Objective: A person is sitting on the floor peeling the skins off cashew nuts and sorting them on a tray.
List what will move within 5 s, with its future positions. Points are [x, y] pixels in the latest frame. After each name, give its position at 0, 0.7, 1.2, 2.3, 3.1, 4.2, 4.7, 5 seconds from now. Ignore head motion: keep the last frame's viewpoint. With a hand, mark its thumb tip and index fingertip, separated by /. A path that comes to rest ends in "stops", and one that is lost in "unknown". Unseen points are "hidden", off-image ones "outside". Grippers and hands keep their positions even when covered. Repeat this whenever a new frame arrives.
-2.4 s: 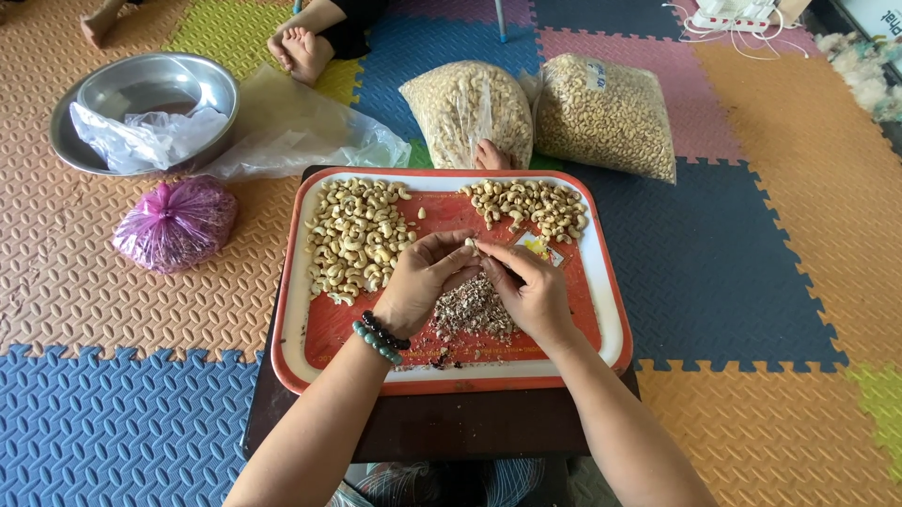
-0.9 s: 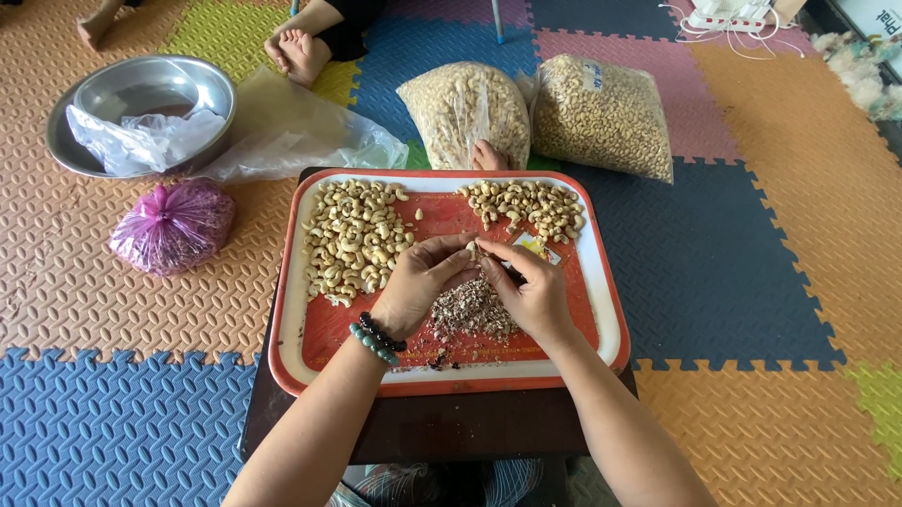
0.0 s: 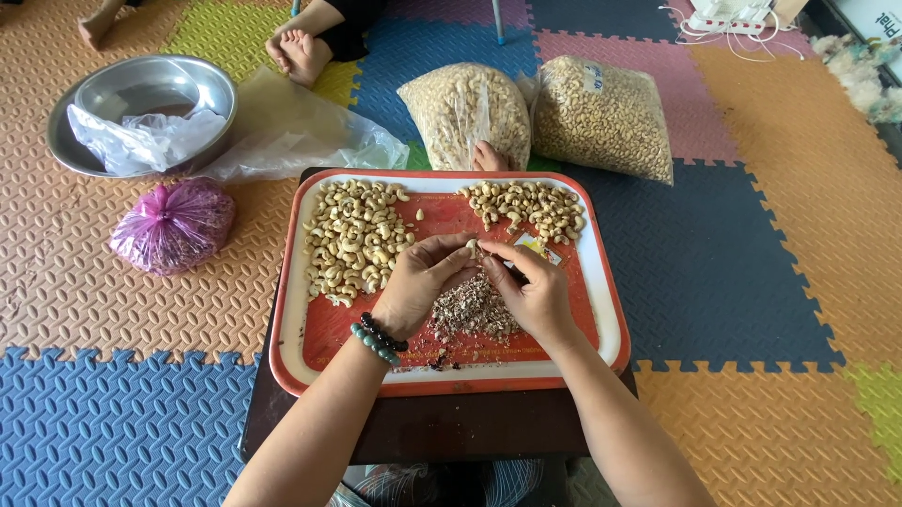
small dark-handled peeling knife: [514, 275] [510, 278] [513, 279] [510, 279] [550, 255] [563, 249] [528, 261] [517, 269]
left hand: [466, 253]/[468, 238] [463, 251]/[464, 234] [470, 260]/[467, 240] [469, 259]/[468, 241] [417, 228]/[413, 202] [477, 226]/[484, 232] [482, 239]/[479, 219] [484, 250]/[478, 232]
right hand: [487, 256]/[483, 243] [484, 260]/[474, 246] [486, 260]/[476, 247] [481, 261]/[475, 243] [526, 233]/[523, 216] [540, 224]/[538, 208] [505, 242]/[498, 228] [490, 253]/[486, 237]

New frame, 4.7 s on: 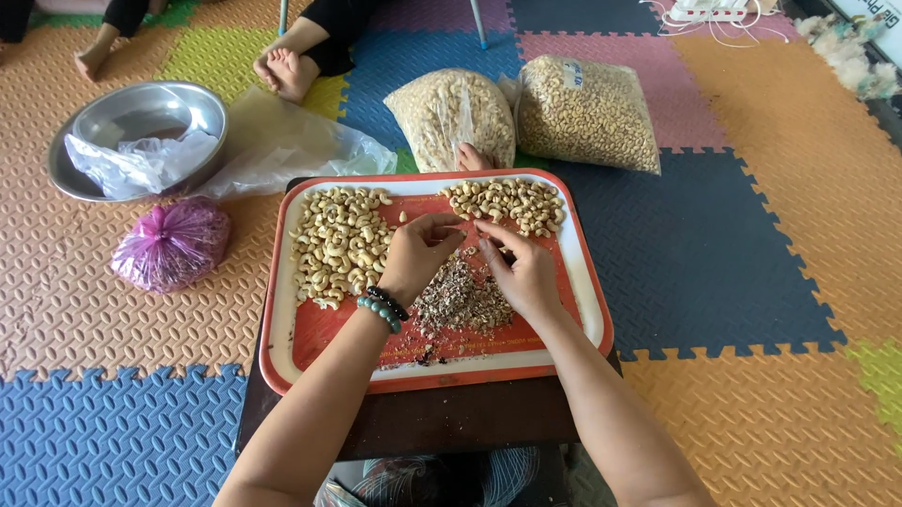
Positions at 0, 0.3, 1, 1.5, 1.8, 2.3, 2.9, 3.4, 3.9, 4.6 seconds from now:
small dark-handled peeling knife: [506, 255] [495, 263] [500, 262] [494, 265] [498, 265] [502, 265] [519, 255] [509, 259] [485, 270] [485, 267]
cashew nut: [465, 227] [458, 239] [461, 243] [459, 241] [460, 242] [457, 247] hidden hidden hidden hidden
cashew nut: hidden hidden hidden hidden hidden hidden hidden [465, 222] [449, 252] [451, 249]
left hand: [462, 236]/[459, 218] [463, 247]/[458, 230] [461, 248]/[451, 233] [463, 246]/[451, 228] [457, 249]/[447, 221] [455, 258]/[441, 223] [441, 219]/[458, 208] [460, 234]/[465, 223] [443, 261]/[446, 248] [439, 258]/[444, 242]
right hand: [482, 237]/[475, 225] [469, 250]/[464, 234] [475, 246]/[469, 237] [468, 248]/[461, 236] [467, 251]/[464, 240] [474, 252]/[470, 243] [495, 240]/[489, 231] [482, 244]/[479, 226] [457, 259]/[452, 246] [455, 257]/[452, 241]

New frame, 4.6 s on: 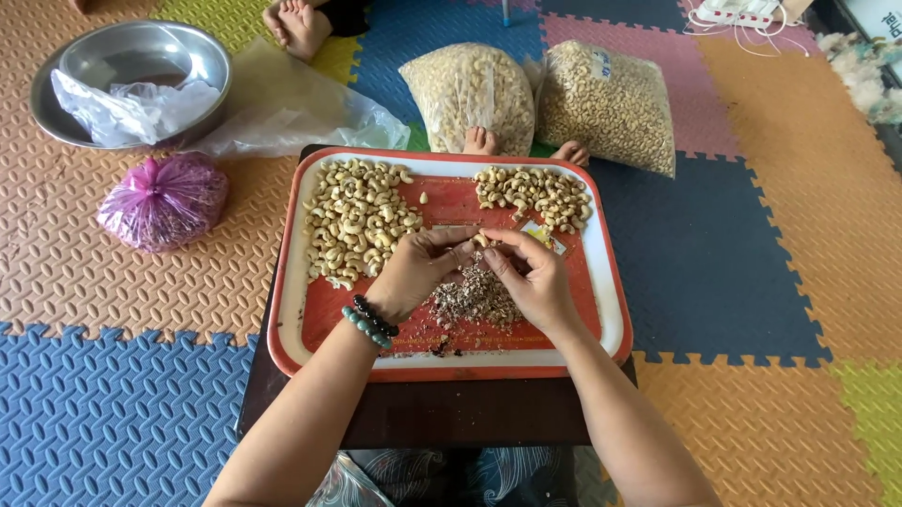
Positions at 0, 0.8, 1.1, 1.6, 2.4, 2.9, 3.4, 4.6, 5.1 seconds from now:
right hand: [486, 248]/[483, 231] [489, 250]/[482, 237] [485, 251]/[479, 238] [488, 260]/[479, 247] [489, 259]/[477, 249] [492, 247]/[482, 230] stops

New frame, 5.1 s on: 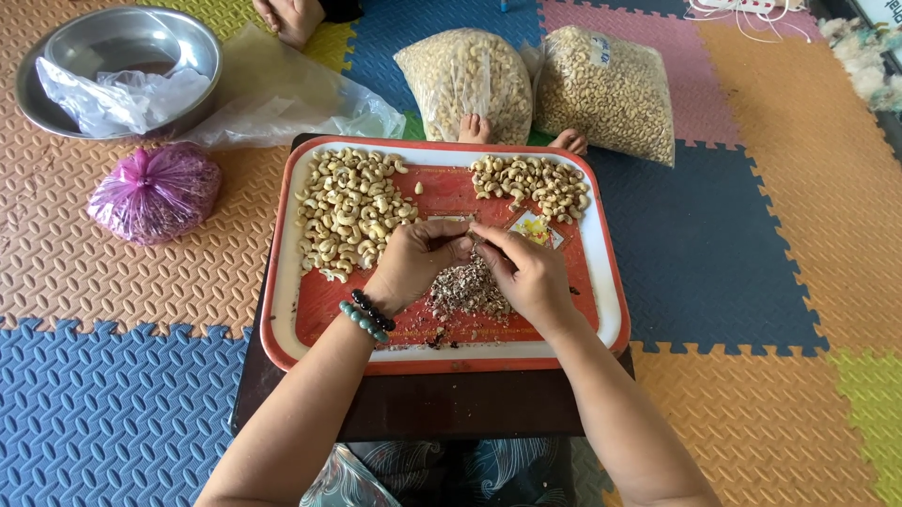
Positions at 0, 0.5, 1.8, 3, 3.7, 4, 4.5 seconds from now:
small dark-handled peeling knife: [509, 262] [511, 257] [514, 253] [567, 235] [521, 251] [510, 256] [508, 255]
left hand: [465, 242]/[468, 226] [463, 237]/[466, 222] [461, 233]/[466, 219] [476, 192]/[484, 186] [471, 225]/[470, 211] [459, 228]/[462, 213] [460, 229]/[462, 218]
right hand: [481, 245]/[475, 222] [480, 242]/[475, 221] [486, 237]/[481, 216] [541, 209]/[538, 191] [493, 234]/[488, 221] [483, 242]/[474, 230] [481, 240]/[471, 229]

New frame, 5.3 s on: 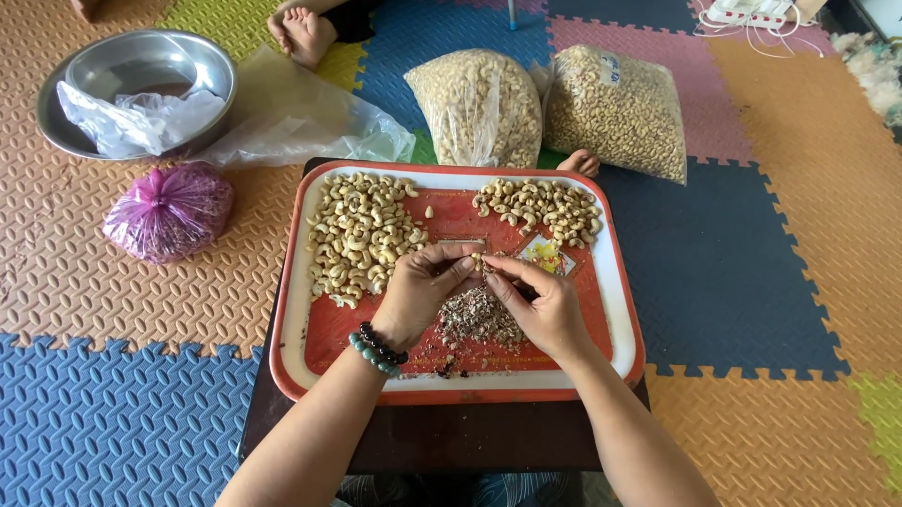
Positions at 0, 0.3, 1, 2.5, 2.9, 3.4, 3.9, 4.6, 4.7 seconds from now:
small dark-handled peeling knife: [521, 287] [521, 289] [528, 280] [526, 289] [526, 283] [550, 277] [580, 278] [530, 286] [523, 286]
left hand: [469, 259]/[474, 248] [469, 259]/[474, 249] [469, 257]/[474, 249] [469, 261]/[472, 252] [469, 257]/[474, 255] [431, 249]/[424, 246] [475, 219]/[471, 219] [478, 259]/[481, 249] [474, 262]/[477, 251]
right hand: [489, 274]/[484, 256] [490, 273]/[483, 259] [500, 267]/[491, 253] [497, 273]/[483, 255] [502, 263]/[491, 246] [529, 256]/[520, 236] [559, 248]/[556, 229] [500, 269]/[495, 248] [494, 269]/[490, 249]

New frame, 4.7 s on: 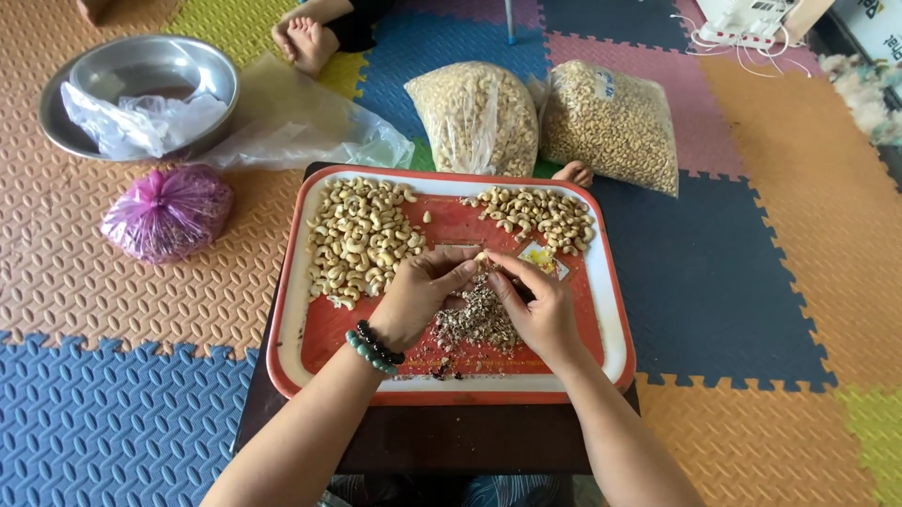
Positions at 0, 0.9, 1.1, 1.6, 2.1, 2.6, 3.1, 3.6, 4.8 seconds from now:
small dark-handled peeling knife: [520, 289] [513, 289] [515, 288] [520, 281] [565, 262] [566, 263] [554, 271] [524, 282] [551, 265]
cashew nut: hidden hidden hidden hidden hidden hidden [481, 225] [477, 253] hidden
left hand: [472, 265]/[475, 255] [463, 264]/[466, 260] [461, 264]/[465, 261] [469, 268]/[469, 259] [425, 227]/[421, 202] [466, 212]/[467, 213] [482, 229]/[481, 224] [471, 254]/[467, 246] [473, 204]/[476, 199]
right hand: [492, 272]/[488, 252] [487, 270]/[472, 244] [489, 271]/[472, 245] [495, 264]/[484, 244] [545, 238]/[544, 217] [545, 243]/[544, 220] [531, 250]/[523, 232] [495, 267]/[489, 249] [531, 246]/[527, 226]

